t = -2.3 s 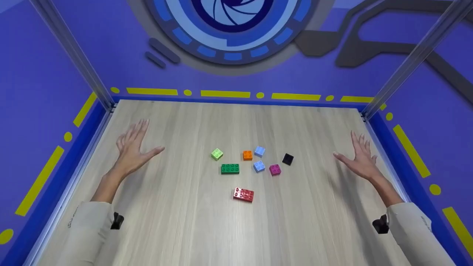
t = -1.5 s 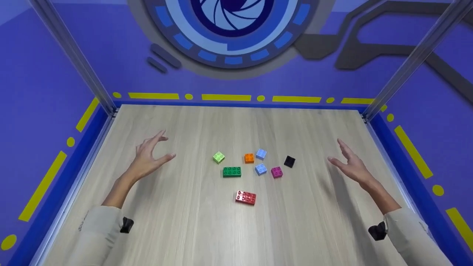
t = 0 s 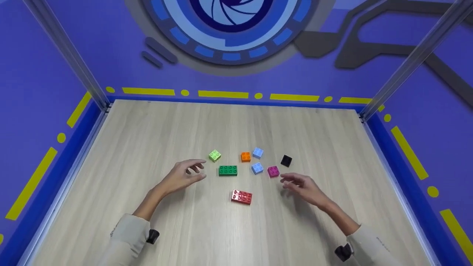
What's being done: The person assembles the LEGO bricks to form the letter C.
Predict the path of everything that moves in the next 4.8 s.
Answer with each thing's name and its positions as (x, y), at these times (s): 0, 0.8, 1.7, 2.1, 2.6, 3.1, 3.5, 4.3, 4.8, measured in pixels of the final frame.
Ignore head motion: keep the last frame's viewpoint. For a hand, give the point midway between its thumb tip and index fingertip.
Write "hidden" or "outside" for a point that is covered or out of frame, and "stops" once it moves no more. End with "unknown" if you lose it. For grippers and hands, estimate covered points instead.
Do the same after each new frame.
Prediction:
red long LEGO brick: (242, 197) (242, 197) (245, 191) (247, 188) stops
magenta square LEGO brick: (273, 171) (273, 171) (273, 171) (273, 171) (273, 171) (273, 171) (273, 172) (273, 176) (268, 182)
left hand: (209, 172) (234, 191) (243, 191) (244, 190) (247, 190) stops
right hand: (286, 183) (253, 198) (254, 194) (257, 192) (278, 174) (279, 174) (277, 175) (274, 178) (269, 185)

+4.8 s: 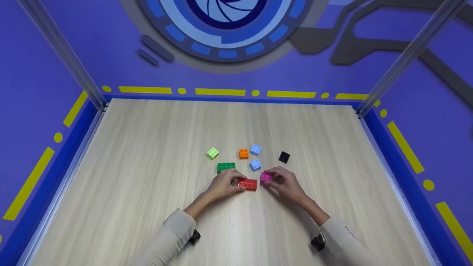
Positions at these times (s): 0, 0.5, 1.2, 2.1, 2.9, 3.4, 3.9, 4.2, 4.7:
magenta square LEGO brick: (266, 178) (262, 182) stops
left hand: (248, 186) (249, 187) (249, 187) (249, 187) (249, 183) (259, 166) stops
right hand: (267, 181) (262, 185) stops

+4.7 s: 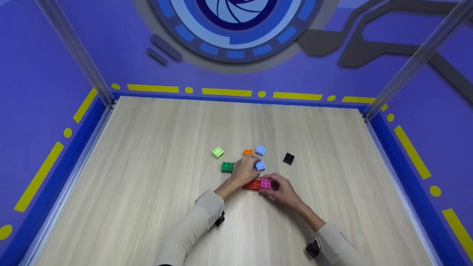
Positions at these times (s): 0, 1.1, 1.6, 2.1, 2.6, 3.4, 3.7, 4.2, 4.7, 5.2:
light blue square LEGO brick: (260, 166) (246, 181) stops
left hand: (263, 169) (250, 185) (249, 183) (251, 182) (251, 183) (252, 184) (251, 176) (251, 156) stops

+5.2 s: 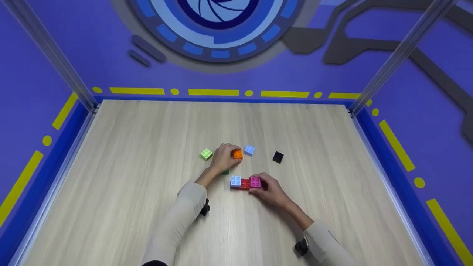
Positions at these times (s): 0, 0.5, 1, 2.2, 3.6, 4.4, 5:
orange square LEGO brick: (237, 154) (235, 153) (233, 155) (233, 169) (239, 172) stops
left hand: (244, 157) (241, 156) (238, 158) (239, 174) (244, 177) (244, 177) (247, 168)

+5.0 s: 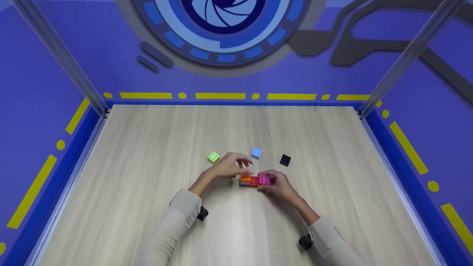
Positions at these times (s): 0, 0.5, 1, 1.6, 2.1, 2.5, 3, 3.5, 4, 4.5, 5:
light blue square LEGO brick: (256, 153) (256, 153) (253, 154) (244, 156) (248, 156) (243, 169) (241, 173) (243, 173) stops
left hand: (254, 171) (257, 156) (257, 158) (248, 159) (253, 160) (248, 173) (246, 178) (249, 176) stops

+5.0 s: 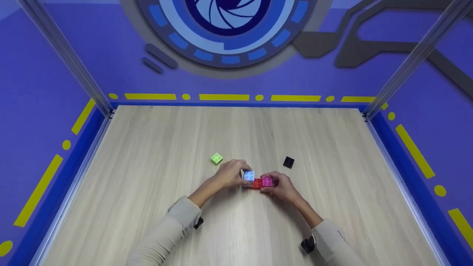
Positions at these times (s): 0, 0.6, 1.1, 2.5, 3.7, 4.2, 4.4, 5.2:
lime green square LEGO brick: (217, 158) (217, 158) (217, 158) (218, 159) (228, 164) (242, 171) (245, 172) (248, 176)
left hand: (254, 181) (255, 181) (251, 181) (222, 163) (232, 168) (246, 175) (250, 176) (252, 180)

